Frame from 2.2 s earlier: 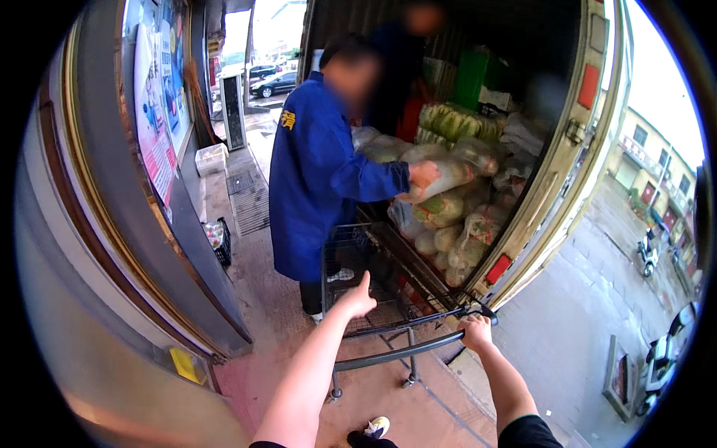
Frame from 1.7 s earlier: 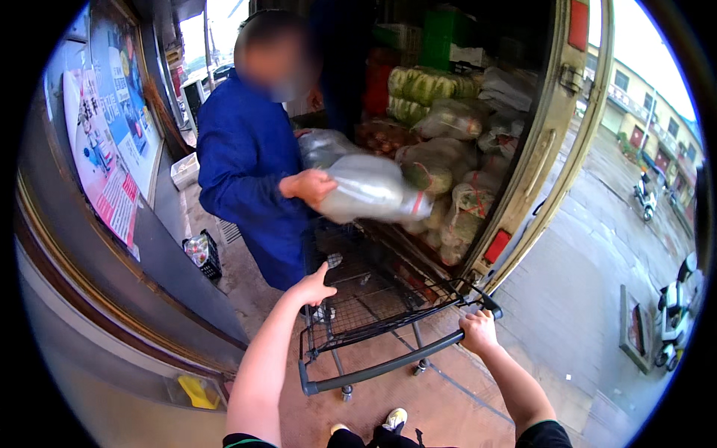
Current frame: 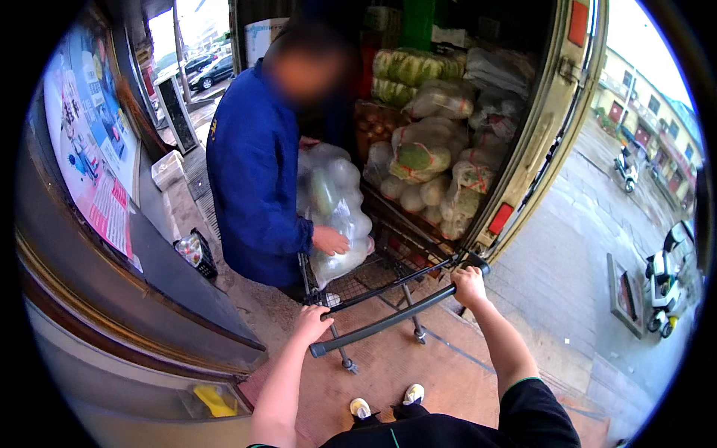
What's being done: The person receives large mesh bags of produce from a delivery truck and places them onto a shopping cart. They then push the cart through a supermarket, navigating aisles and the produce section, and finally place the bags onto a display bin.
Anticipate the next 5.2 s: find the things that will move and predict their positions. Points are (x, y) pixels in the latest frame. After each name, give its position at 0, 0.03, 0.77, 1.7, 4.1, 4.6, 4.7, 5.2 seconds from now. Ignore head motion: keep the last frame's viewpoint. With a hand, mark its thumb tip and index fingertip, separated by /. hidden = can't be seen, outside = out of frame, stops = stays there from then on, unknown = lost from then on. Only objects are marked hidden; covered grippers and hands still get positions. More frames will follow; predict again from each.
black wire shopping cart: (375, 289) (376, 290) (377, 285) (386, 280) (386, 282) (391, 279) (395, 294) (377, 281)
right hand: (457, 285)/(456, 283) (457, 285)/(456, 283) (464, 288)/(460, 286) (455, 312)/(458, 306) (450, 312)/(454, 312) (456, 318)/(461, 317) (459, 323)/(464, 324) (432, 306)/(435, 305)

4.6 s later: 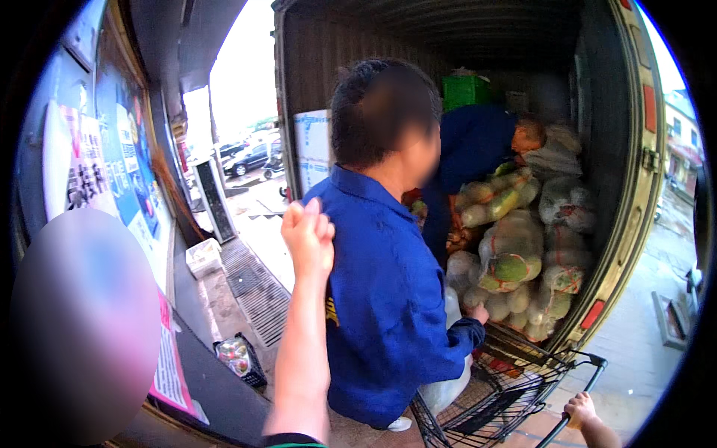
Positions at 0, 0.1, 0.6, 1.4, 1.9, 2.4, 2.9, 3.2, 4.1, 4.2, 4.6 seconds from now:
black wire shopping cart: (499, 398) (503, 411) (500, 407) (525, 401) (527, 404) (528, 402) (524, 403) (522, 407) (531, 419) stops
left hand: (314, 210)/(305, 232) (348, 203)/(333, 226) unknown
right hand: (564, 416)/(569, 414) (567, 420)/(572, 419) (549, 415)/(552, 413) (541, 409)/(539, 404) (537, 417)/(532, 413) (539, 417)/(535, 413) (544, 412)/(543, 408) (542, 414)/(542, 411) (560, 426)/(561, 422) (566, 420)/(567, 416) (571, 419)/(571, 416)

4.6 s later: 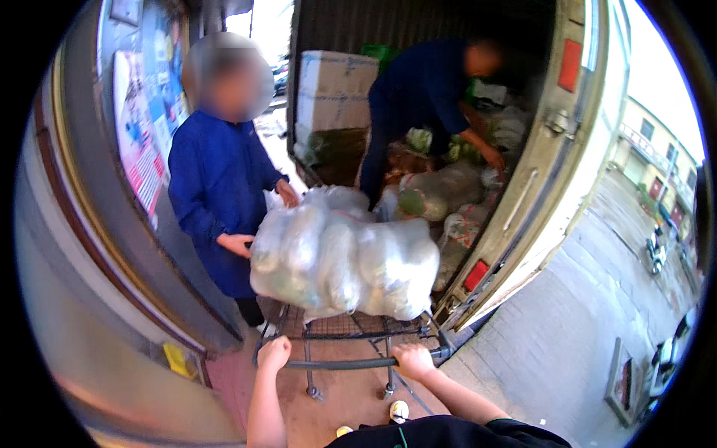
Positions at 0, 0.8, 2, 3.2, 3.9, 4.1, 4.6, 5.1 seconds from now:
left hand: (288, 349)/(287, 350) (324, 301)/(319, 280) (274, 335)/(269, 340) (281, 338)/(275, 342) (283, 337)/(281, 337) (278, 335)/(278, 333) (272, 339)/(276, 341) (273, 340)/(278, 342)

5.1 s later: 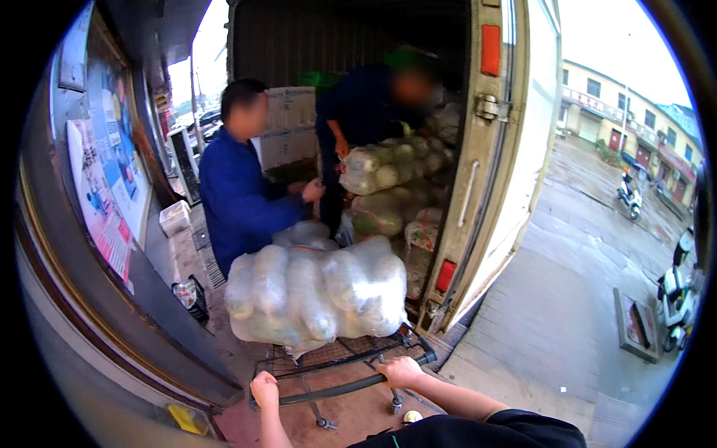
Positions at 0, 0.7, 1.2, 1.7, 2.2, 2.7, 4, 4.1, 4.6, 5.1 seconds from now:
black wire shopping cart: (338, 356) (338, 359) (336, 358) (337, 357) (331, 363) (334, 362) (326, 365) (326, 368) stops
left hand: (268, 380)/(273, 381) (267, 381)/(272, 382) (266, 382)/(272, 382) (267, 381)/(272, 381) (261, 388)/(266, 387) (275, 386)/(278, 385) (273, 388)/(277, 388) (273, 388)/(277, 388) (280, 396)/(282, 398) (278, 397)/(277, 402)

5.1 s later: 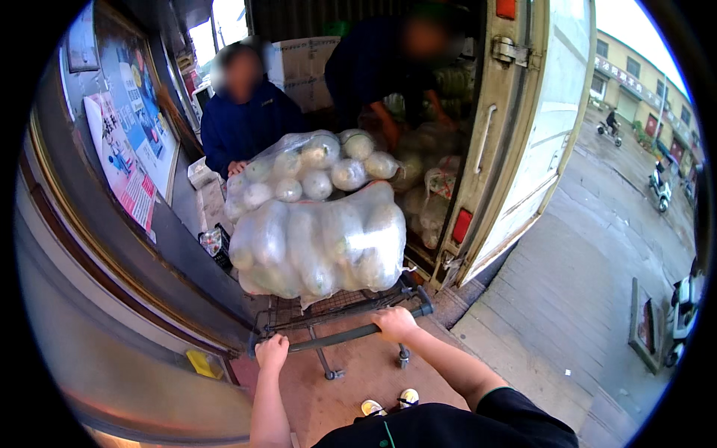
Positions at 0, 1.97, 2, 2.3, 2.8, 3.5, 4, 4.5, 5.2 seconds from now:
black wire shopping cart: (334, 311) (331, 308) (331, 308) (334, 308) (322, 322) (296, 351) (289, 362) (290, 363) (291, 411)
left hand: (281, 339)/(279, 344) (296, 352)/(287, 351) (295, 352)/(286, 351) (298, 348)/(290, 349) (292, 368)/(284, 362) (266, 387)/(265, 385) (265, 395)/(261, 395) (269, 400)/(263, 396) (261, 438)/(260, 437)
right hand: (379, 332)/(378, 324) (384, 328)/(380, 320) (384, 328)/(379, 320) (387, 327)/(384, 321) (381, 331)/(377, 326) (351, 354)/(350, 349) (348, 371)/(346, 364) (354, 367)/(349, 361) (354, 420)/(357, 415)

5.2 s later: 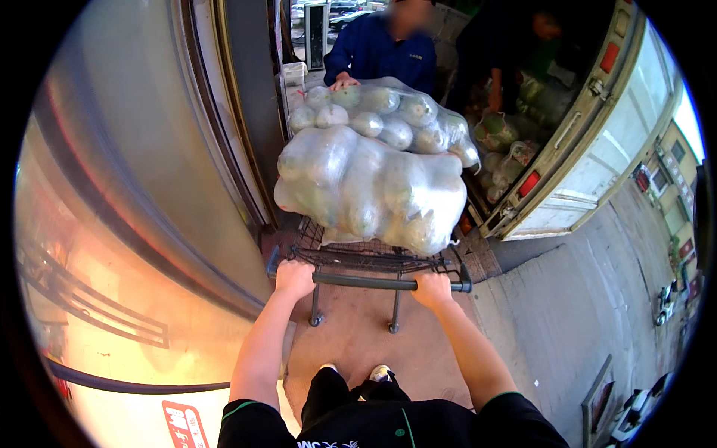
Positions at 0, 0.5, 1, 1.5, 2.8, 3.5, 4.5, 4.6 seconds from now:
black wire shopping cart: (364, 255) (377, 382) (364, 408) (314, 435) outside outside hidden hidden
left hand: (310, 279)/(308, 278) (330, 420)/(322, 414) (298, 436)/(290, 425) (235, 436)/(230, 425) (148, 441)/(148, 436) (127, 438)/(127, 424) unknown
right hand: (414, 289)/(418, 286) (443, 403)/(444, 401) (427, 439)/(427, 436) outside outside unknown

